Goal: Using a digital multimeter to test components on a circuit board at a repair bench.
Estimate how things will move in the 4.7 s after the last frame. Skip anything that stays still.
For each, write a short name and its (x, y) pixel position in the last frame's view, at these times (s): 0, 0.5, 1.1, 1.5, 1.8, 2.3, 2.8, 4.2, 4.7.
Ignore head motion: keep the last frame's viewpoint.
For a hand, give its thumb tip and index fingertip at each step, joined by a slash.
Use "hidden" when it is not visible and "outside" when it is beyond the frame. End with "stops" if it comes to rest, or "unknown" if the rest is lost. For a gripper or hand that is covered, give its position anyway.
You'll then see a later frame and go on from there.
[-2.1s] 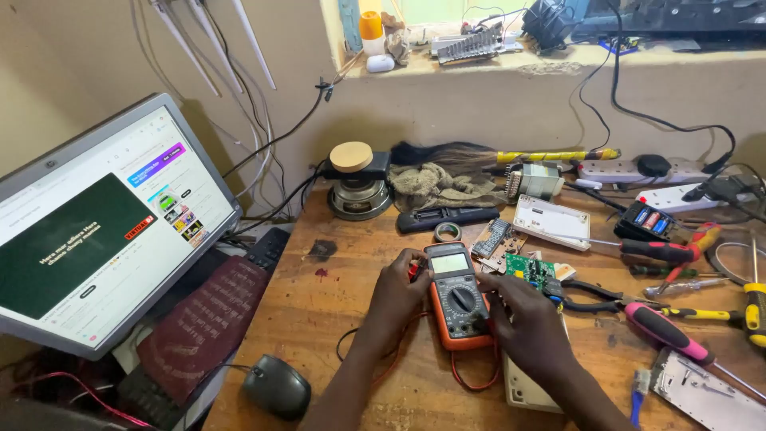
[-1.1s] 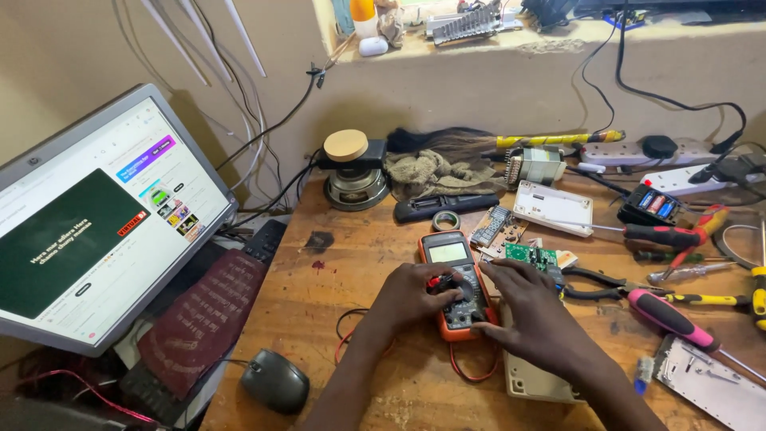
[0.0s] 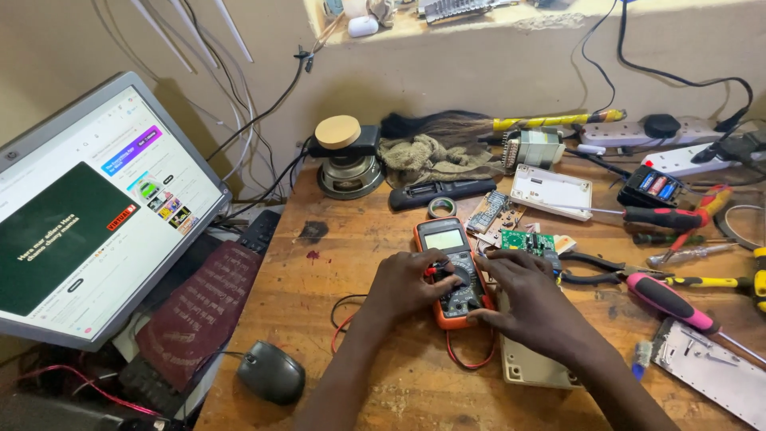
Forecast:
orange digital multimeter: (452, 273) (453, 274) (452, 272) (450, 272) (450, 271) (449, 257) (472, 260) (464, 286) (466, 281)
red test probe: (431, 272) (434, 274) (395, 249) (402, 253) (403, 253) (407, 249) (417, 259) hidden hidden
black test probe: (439, 266) (444, 267) (401, 237) hidden hidden hidden hidden (393, 250) (397, 247)
left hand: (456, 281)/(446, 268) (464, 282)/(445, 267) (417, 234)/(397, 259) (419, 240)/(420, 255) (430, 249)/(415, 248) (443, 247)/(447, 240) (456, 257)/(461, 249) (434, 264)/(421, 265) (434, 251)/(441, 231)
right hand: (471, 319)/(474, 254) (470, 322)/(473, 255) (470, 317)/(474, 252) (471, 317)/(472, 254) (472, 318)/(472, 255) (477, 313)/(473, 243) (477, 276)/(476, 254) (481, 275)/(461, 286) (484, 265)/(455, 275)

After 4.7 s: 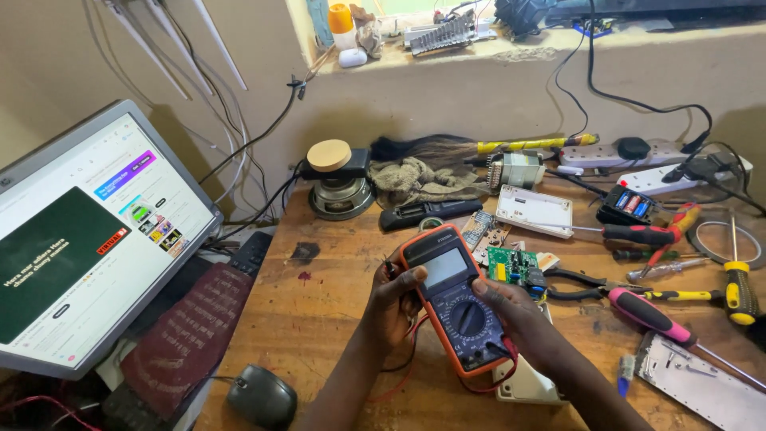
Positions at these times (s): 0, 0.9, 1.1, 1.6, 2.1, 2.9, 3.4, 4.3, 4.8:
orange digital multimeter: (457, 300) (450, 298) (449, 297) (449, 300) (446, 299) (439, 283) stops
left hand: (426, 271)/(432, 251) (419, 266)/(429, 247) (418, 263)/(425, 238) (418, 265)/(428, 245) (413, 261)/(423, 238) (409, 259)/(395, 255) (410, 263)/(401, 229) (415, 261)/(410, 238) (417, 262)/(410, 234)
right hand: (473, 284)/(446, 295) (458, 311)/(448, 291) (458, 312)/(446, 291) (453, 322)/(445, 297) (461, 308)/(444, 300) (462, 300)/(470, 263) (452, 308)/(468, 297) (455, 307)/(458, 295) (459, 301)/(462, 306)

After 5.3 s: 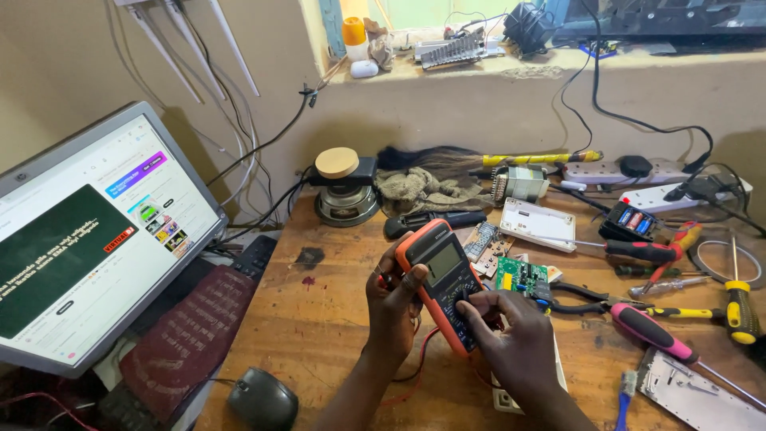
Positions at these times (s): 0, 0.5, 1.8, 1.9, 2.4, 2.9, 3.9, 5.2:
orange digital multimeter: (444, 286) (454, 290) (421, 313) (429, 322) (433, 329) (427, 328) (432, 323) (432, 323)
red test probe: (383, 281) (392, 293) hidden hidden hidden (393, 294) (416, 306) (401, 318)
black test probe: hidden (401, 295) (372, 266) hidden hidden hidden (458, 324) (487, 329)
left hand: (421, 268)/(413, 238) (441, 280)/(426, 245) (397, 263)/(385, 274) (412, 271)/(414, 276) (401, 257)/(406, 265) (407, 296)/(414, 299) (415, 319)/(410, 293) (412, 318)/(417, 312)
right hand: (462, 309)/(469, 308) (473, 301)/(479, 318) (495, 291)/(489, 278) (493, 292)/(491, 286) (479, 307)/(468, 301) (450, 328)/(442, 320) (462, 316)/(462, 300) (479, 324)/(477, 331)

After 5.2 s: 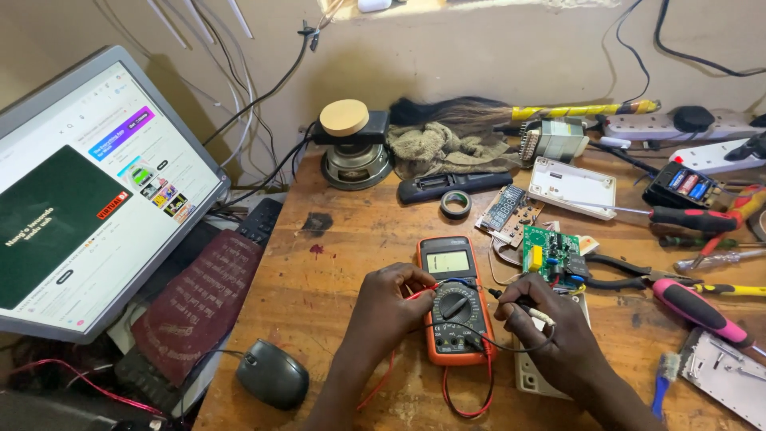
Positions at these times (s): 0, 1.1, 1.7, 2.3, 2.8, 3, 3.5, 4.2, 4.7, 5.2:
red test probe: (418, 295) (419, 296) (418, 296) (417, 296) (423, 280) (424, 262) (421, 268) (489, 324) (494, 319) (531, 296)
black test probe: (517, 309) (515, 303) (514, 302) (514, 302) (515, 302) (502, 298) (537, 288) (482, 294) (446, 323) (412, 280)
left hand: (431, 295)/(436, 288) (432, 296)/(437, 291) (432, 297)/(437, 292) (432, 297)/(437, 292) (433, 281)/(433, 279) (429, 267)/(416, 272) (425, 275)/(427, 269) (493, 332)/(512, 325) (425, 329)/(471, 298) (410, 276)/(415, 276)
right hand: (508, 304)/(504, 310) (504, 301)/(500, 305) (503, 301)/(502, 307) (503, 301)/(500, 306) (508, 308)/(495, 298) (508, 313)/(487, 283) (528, 290)/(516, 284) (480, 352)/(462, 317) (501, 320)/(483, 316) (541, 301)/(520, 266)

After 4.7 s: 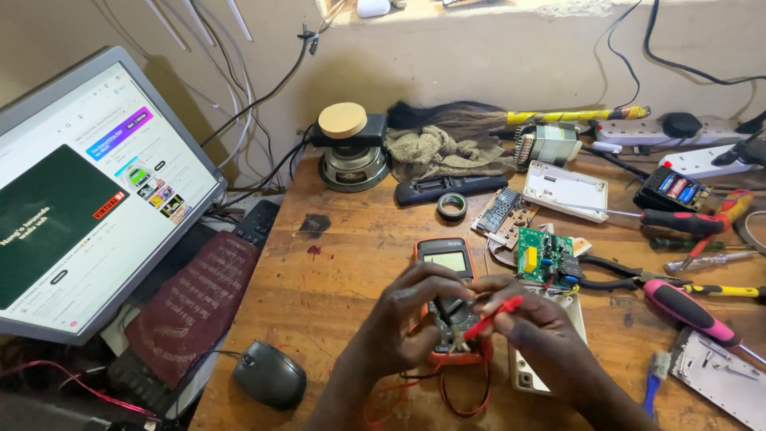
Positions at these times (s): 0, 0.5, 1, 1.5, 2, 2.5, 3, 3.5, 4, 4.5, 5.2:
red test probe: (492, 317) (531, 296) (521, 304) (520, 308) (520, 308) (512, 308) (515, 306) (520, 307) (519, 307) (513, 310) (421, 325)
black test probe: (445, 321) (412, 279) (421, 274) (421, 272) (423, 274) (423, 275) (424, 275) (426, 275) (425, 275) (421, 270) (404, 266)
left hand: (424, 327)/(470, 295) (409, 274)/(414, 275) (435, 274)/(437, 273) (431, 275)/(430, 276) (435, 276)/(435, 278) (436, 278)/(434, 279) (437, 278)/(435, 279) (438, 279)/(436, 279) (436, 278)/(436, 279) (421, 267)/(427, 260) (370, 284)/(384, 237)
right hand: (499, 318)/(481, 314) (537, 300)/(517, 265) (512, 297)/(509, 316) (509, 297)/(502, 316) (511, 296)/(501, 315) (502, 300)/(501, 307) (504, 300)/(506, 306) (507, 301)/(508, 305) (506, 302)/(508, 306) (501, 314)/(483, 294) (479, 304)/(472, 299)

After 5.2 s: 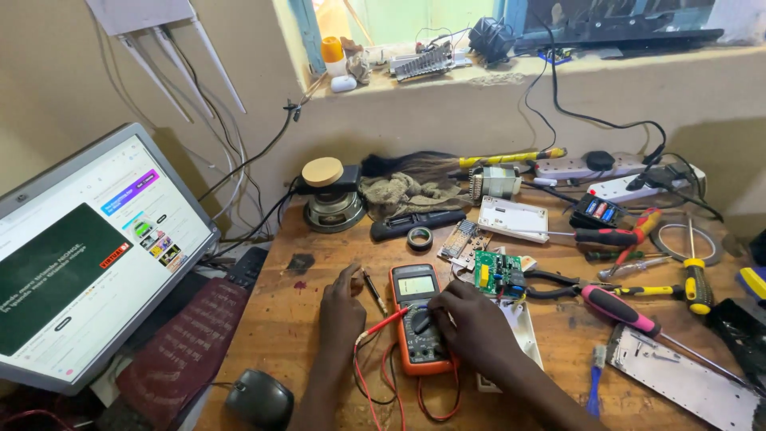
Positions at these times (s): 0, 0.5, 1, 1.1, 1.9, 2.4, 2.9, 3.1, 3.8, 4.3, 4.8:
left hand: (349, 307)/(359, 265) (371, 286)/(375, 269) (486, 272)/(487, 262) (481, 270)/(486, 261) (475, 283)/(479, 246) (472, 280)/(478, 249) (480, 288)/(479, 248) (479, 288)/(478, 248) (475, 289)/(474, 249) (476, 294)/(477, 250) (478, 291)/(485, 260)
right hand: (438, 312)/(432, 309) (510, 286)/(499, 268) (551, 318)/(538, 315) (549, 319)/(536, 319) (552, 323)/(534, 317) (546, 322)/(530, 315) (546, 321)/(530, 313) (545, 322)/(530, 312) (541, 323)/(532, 314) (529, 289)/(529, 268) (527, 287)/(528, 270)

